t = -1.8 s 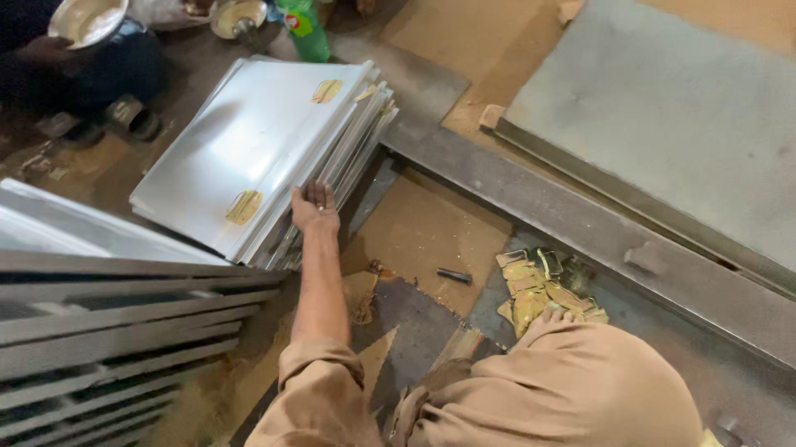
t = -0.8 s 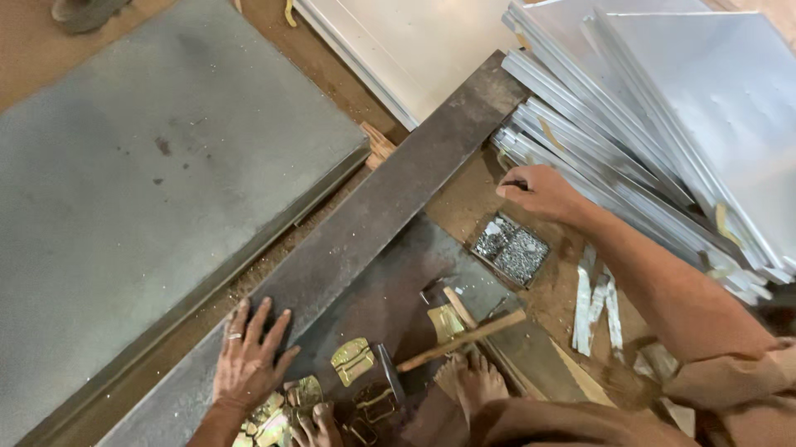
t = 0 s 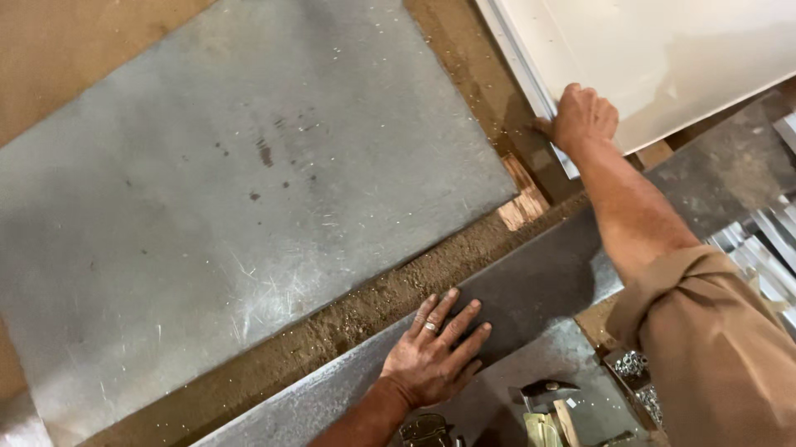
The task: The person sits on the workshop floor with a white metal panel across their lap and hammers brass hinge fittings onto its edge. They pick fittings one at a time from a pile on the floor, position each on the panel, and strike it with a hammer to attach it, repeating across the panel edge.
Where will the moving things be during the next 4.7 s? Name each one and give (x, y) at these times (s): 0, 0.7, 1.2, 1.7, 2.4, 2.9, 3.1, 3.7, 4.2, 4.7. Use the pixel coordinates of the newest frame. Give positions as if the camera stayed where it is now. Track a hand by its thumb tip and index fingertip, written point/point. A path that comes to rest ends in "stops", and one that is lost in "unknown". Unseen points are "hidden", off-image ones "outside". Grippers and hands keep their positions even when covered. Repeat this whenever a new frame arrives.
white metal panel: (634, 60) (554, 91) outside outside outside outside outside outside stops
left hand: (478, 366)/(484, 328) (474, 378)/(475, 337) outside outside outside outside outside outside outside outside
right hand: (527, 122)/(567, 104) (544, 226)/(587, 182) outside outside outside outside outside outside outside outside

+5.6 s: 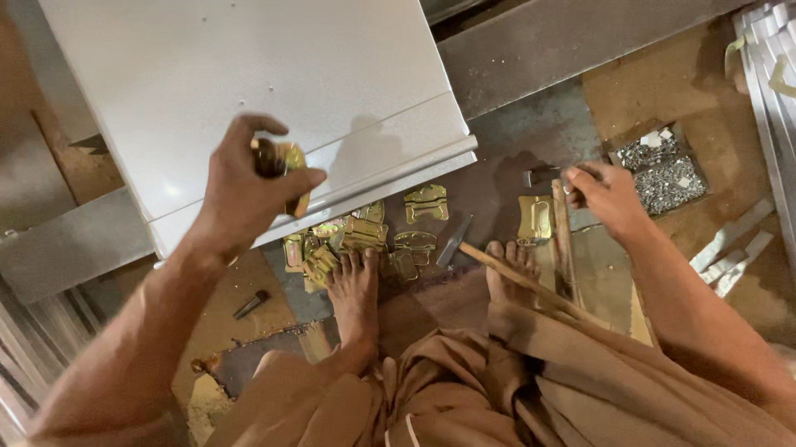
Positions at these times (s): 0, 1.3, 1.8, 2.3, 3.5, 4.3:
white metal panel: (261, 97) (275, 132) (274, 133) (285, 132) (289, 147) (294, 159)
brass hinge fitting: (284, 171) (400, 133) (402, 132) (395, 128) (410, 134) (405, 136)
small dark-headed hammer with pale handle: (561, 223) (520, 166) (521, 166) (571, 222) stops
left hand: (309, 180)/(276, 147) (408, 210)/(428, 138) (415, 210)/(433, 135) (393, 157)/(386, 123) (405, 167)/(400, 129) (398, 202)/(420, 176)
right hand: (575, 173)/(567, 180) (515, 191)/(518, 167) (519, 195)/(523, 175) (602, 215)/(609, 213) (547, 258)/(546, 252) (542, 240)/(537, 235)

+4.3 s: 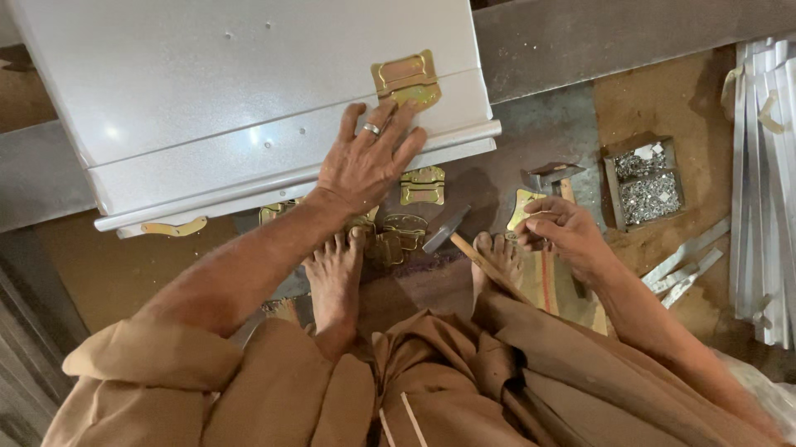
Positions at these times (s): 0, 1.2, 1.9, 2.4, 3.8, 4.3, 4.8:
white metal panel: (267, 87) (228, 70) (264, 98) (257, 103) (238, 65) (237, 47) (226, 20)
brass hinge fitting: (407, 81) (395, 31) (397, 71) (399, 72) (403, 54) (401, 52) (401, 47)
cross-peen hammer with long wooden handle: (479, 261) (479, 261) (495, 244) (501, 125) (460, 91) (629, 45) (716, 121)
left hand: (386, 160)/(418, 131) (359, 123)/(403, 89) (369, 147)/(404, 127) (396, 126)/(399, 111) (390, 81)/(395, 76) (386, 85)/(394, 80) (387, 78)/(393, 76)
right hand: (533, 221)/(527, 215) (477, 141)/(492, 140) (517, 263)/(538, 259) (532, 167)/(543, 171) (500, 140)/(520, 132) (547, 129)/(562, 149) (588, 115)/(570, 105)

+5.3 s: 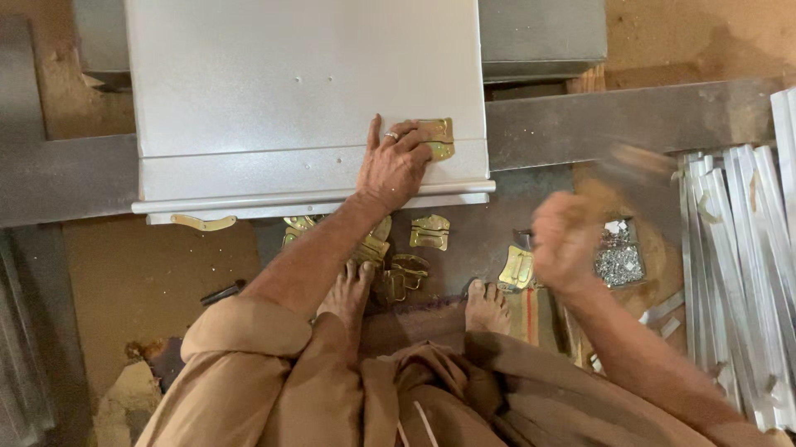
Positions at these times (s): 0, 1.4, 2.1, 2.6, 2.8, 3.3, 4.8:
white metal panel: (308, 99) (319, 109) (325, 133) (323, 130) (341, 142) (327, 149) (330, 138)
brass hinge fitting: (430, 139) (425, 146) (456, 116) (468, 105) (467, 116) (441, 148) (449, 145)
cross-peen hammer with long wooden handle: (612, 186) (482, 317) (482, 317) (482, 317) (482, 317) (486, 309) (478, 185)
left hand: (423, 161)/(424, 160) (405, 171)/(405, 146) (361, 184)/(404, 156) (373, 172)/(414, 131) (380, 178)/(414, 159) (379, 205)/(397, 185) (433, 209)/(425, 140)
right hand: (546, 220)/(547, 215) (484, 291)/(486, 297) (472, 242)/(468, 239) (434, 173)/(439, 156) (476, 197)/(473, 188) (509, 331)/(515, 319) (499, 219)/(515, 219)

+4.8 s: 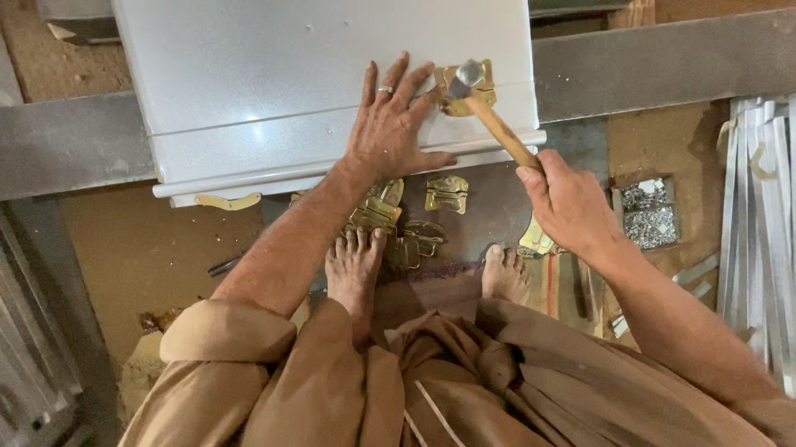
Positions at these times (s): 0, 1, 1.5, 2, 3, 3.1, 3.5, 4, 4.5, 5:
white metal panel: (333, 84) (320, 62) (315, 46) (314, 38) (309, 37) (303, 40) (306, 50) (297, 66) (276, 55) (296, 72)
brass hinge fitting: (468, 89) (459, 78) (456, 74) (456, 71) (459, 73) (459, 75) (457, 78) (475, 34) (478, 11) (482, 29)
cross-peen hammer with long wooden handle: (504, 134) (575, 125) (690, 169) (706, 163) (486, 268) (492, 280) stops
left hand: (449, 164)/(440, 85) (450, 159)/(421, 74) (448, 156)/(422, 71) (448, 153)/(424, 67) (444, 101)/(435, 58) (439, 77)/(438, 56) (445, 165)/(468, 101) (412, 138)/(482, 75) (401, 119)/(487, 42) (396, 120)/(471, 60)
right hand: (524, 174)/(542, 174) (542, 172)/(543, 170) (582, 177)/(592, 148) (591, 168)/(586, 163) (518, 281)/(518, 284) (523, 277)/(518, 273) (525, 249)/(515, 244) (495, 228)/(488, 225) (459, 114)/(465, 79) (492, 124)/(503, 87)

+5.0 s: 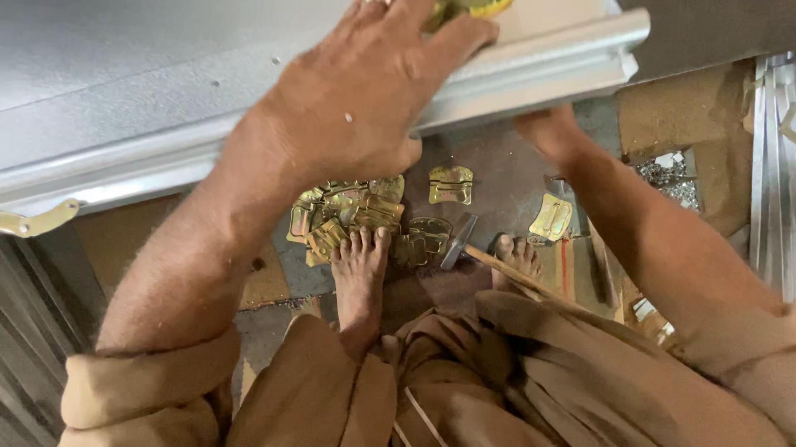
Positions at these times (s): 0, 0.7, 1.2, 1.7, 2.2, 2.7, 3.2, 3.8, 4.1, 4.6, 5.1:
white metal panel: (274, 75) (293, 108) (298, 113) (297, 106) (289, 95) (289, 80) (285, 65) (278, 57) stops
brass hinge fitting: (473, 6) (432, 116) (438, 121) (444, 117) (439, 118) (439, 116) (441, 115) (437, 112) stops
cross-peen hammer with long wooden handle: (504, 268) (507, 257) (543, 143) (538, 123) (511, 122) (523, 113) (535, 111) (621, 35) (707, 133) (524, 129) (491, 269)
left hand: (387, 116)/(463, 43) (399, 174)/(443, 152) (453, 192)/(431, 111) (459, 174)/(433, 106) (453, 169)/(428, 107) (453, 166)/(431, 101) (450, 164)/(427, 103) (451, 161)/(425, 103) (451, 163)/(426, 105) (448, 163)/(427, 102) (404, 207)/(417, 140)
right hand: (496, 106)/(505, 65) (536, 273)/(557, 261) (563, 189)/(583, 205) (551, 167)/(575, 178) (539, 166)/(563, 172) (547, 163)/(570, 171) (564, 150)/(562, 191) (604, 112)/(605, 134) (611, 147)/(592, 147) (539, 165)/(559, 169) (530, 281)/(531, 282)

